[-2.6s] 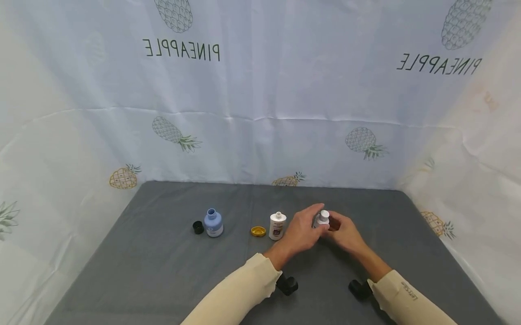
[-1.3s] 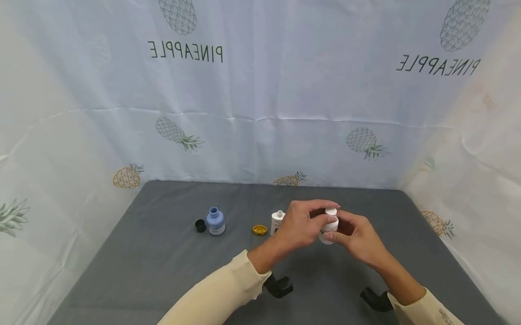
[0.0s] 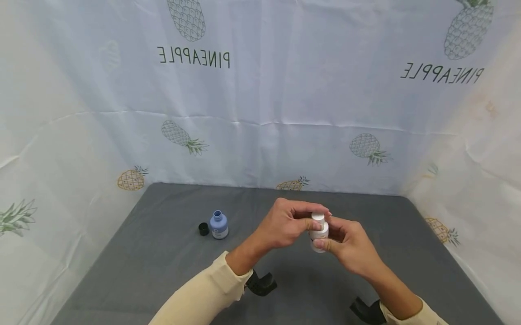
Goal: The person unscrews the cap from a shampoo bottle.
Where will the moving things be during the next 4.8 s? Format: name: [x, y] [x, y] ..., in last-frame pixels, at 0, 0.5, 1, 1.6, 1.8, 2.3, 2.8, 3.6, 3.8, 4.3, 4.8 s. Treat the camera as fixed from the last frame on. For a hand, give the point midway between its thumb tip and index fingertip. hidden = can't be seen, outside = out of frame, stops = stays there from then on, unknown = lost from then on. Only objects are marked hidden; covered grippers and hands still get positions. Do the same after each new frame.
left hand: [327, 222] [329, 216] [323, 212] [324, 220] [324, 218] [322, 220] [325, 219] [324, 223] [323, 221] [324, 224] [325, 227]

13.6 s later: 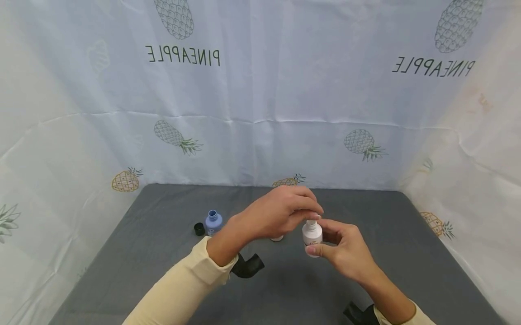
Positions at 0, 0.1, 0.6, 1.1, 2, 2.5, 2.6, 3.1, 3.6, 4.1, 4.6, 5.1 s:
small round white shampoo bottle: [313, 237] [314, 238] [314, 236] [315, 235] [318, 235] [321, 234] [322, 233] [327, 230] [328, 226] [329, 221] [329, 223] [328, 229]
white screw cap: hidden hidden hidden [303, 215] [300, 218] [304, 220] [304, 220] [309, 222] [310, 222] [311, 226] [312, 230] [312, 234]
left hand: [319, 221] [320, 219] [317, 221] [314, 220] [310, 222] [311, 224] [312, 224] [316, 225] [316, 226] [316, 230] [316, 232] [315, 235]
right hand: [306, 238] [306, 237] [308, 235] [308, 235] [311, 234] [314, 234] [316, 233] [321, 229] [324, 225] [326, 221] [326, 223] [326, 231]

